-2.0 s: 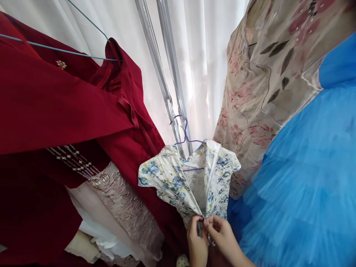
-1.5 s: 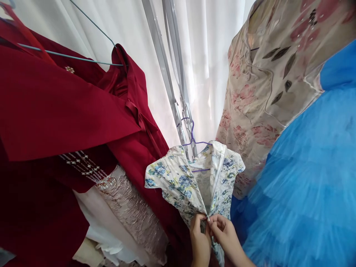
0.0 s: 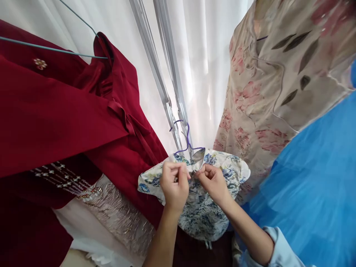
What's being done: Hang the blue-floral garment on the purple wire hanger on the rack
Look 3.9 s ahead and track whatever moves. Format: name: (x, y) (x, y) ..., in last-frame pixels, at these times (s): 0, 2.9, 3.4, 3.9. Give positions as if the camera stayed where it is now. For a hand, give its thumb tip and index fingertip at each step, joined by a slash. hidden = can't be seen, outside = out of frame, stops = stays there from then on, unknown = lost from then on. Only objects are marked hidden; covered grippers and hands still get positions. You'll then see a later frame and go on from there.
blue-floral white garment: (197, 197) outside (234, 262) (205, 224)
left hand: (182, 165)/(181, 166) (204, 264)/(208, 259) (205, 257)/(203, 243) (167, 236)/(168, 222)
right hand: (196, 172)/(200, 179) (202, 260)/(200, 254) (253, 244)/(250, 246) (217, 166)/(216, 168)

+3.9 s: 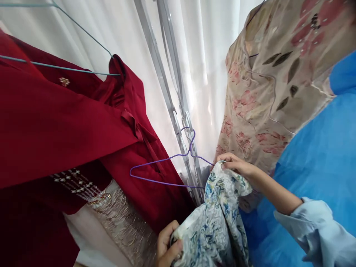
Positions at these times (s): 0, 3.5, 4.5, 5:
blue-floral white garment: (216, 226) (186, 228) (191, 207) (195, 212)
left hand: (178, 240)/(177, 227) (157, 246)/(169, 226) (201, 240)/(202, 237) (205, 251)/(208, 251)
right hand: (223, 168)/(222, 170) (205, 207)/(205, 215) (197, 223)/(199, 235) (187, 167)/(186, 176)

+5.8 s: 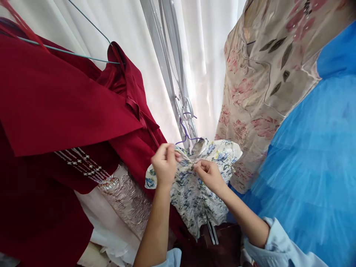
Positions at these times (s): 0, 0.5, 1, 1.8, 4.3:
blue-floral white garment: (197, 189) (203, 187) (217, 237) (221, 185) (190, 189)
right hand: (194, 165)/(197, 173) (197, 210)/(203, 215) (211, 201)/(210, 211) (224, 133)/(227, 134) (205, 207)/(204, 203)

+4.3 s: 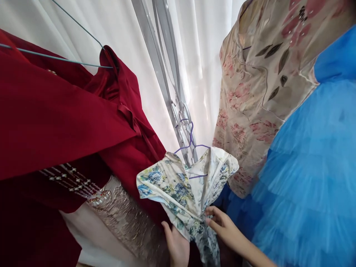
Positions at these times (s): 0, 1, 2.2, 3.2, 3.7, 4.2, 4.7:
blue-floral white garment: (190, 199) (196, 196) (204, 194) (204, 194) (227, 247) (244, 234) (223, 200)
left hand: (166, 217)/(180, 204) (209, 235)/(204, 226) (199, 188)/(198, 181) (140, 183)/(139, 187) (244, 232)/(247, 229) (218, 234)/(212, 219) (203, 229)/(201, 206)
right hand: (206, 219)/(205, 214) (212, 233)/(214, 239) (204, 159)/(202, 164) (203, 213)/(205, 218) (218, 210)/(216, 217) (251, 198)/(254, 205) (214, 144)/(210, 144)

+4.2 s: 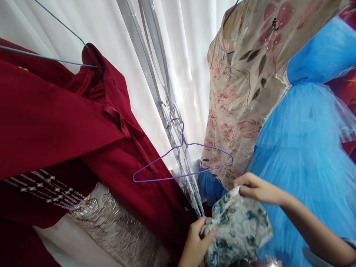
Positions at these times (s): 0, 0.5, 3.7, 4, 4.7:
blue-floral white garment: (236, 228) (216, 197) (182, 212) (185, 209) (186, 195)
left hand: (213, 232)/(207, 218) (197, 228)/(195, 206) unknown
right hand: (241, 193)/(244, 199) (205, 143)/(202, 144) (203, 239)/(205, 247) (203, 222)/(203, 220) (201, 226)/(210, 234)

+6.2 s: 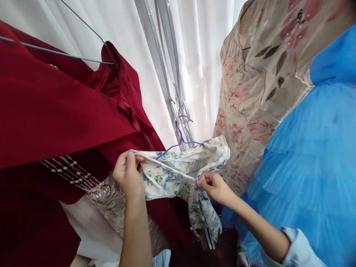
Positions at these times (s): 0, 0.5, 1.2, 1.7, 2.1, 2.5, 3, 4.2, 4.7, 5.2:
blue-floral white garment: (189, 177) (211, 209) (245, 240) (242, 189) (214, 187) (195, 194) (188, 192) (163, 226) (181, 205) (190, 195)
purple wire hanger: (182, 145) (182, 145) (182, 145) (182, 145) (182, 145) (182, 145) (182, 145) hidden hidden (189, 149)
right hand: (196, 182)/(202, 188) (198, 184)/(202, 199) (249, 221)/(243, 221) (246, 136)/(250, 142) (213, 138)/(213, 140) (212, 148)/(206, 147) (212, 150)/(206, 149) (172, 239)/(169, 195) unknown

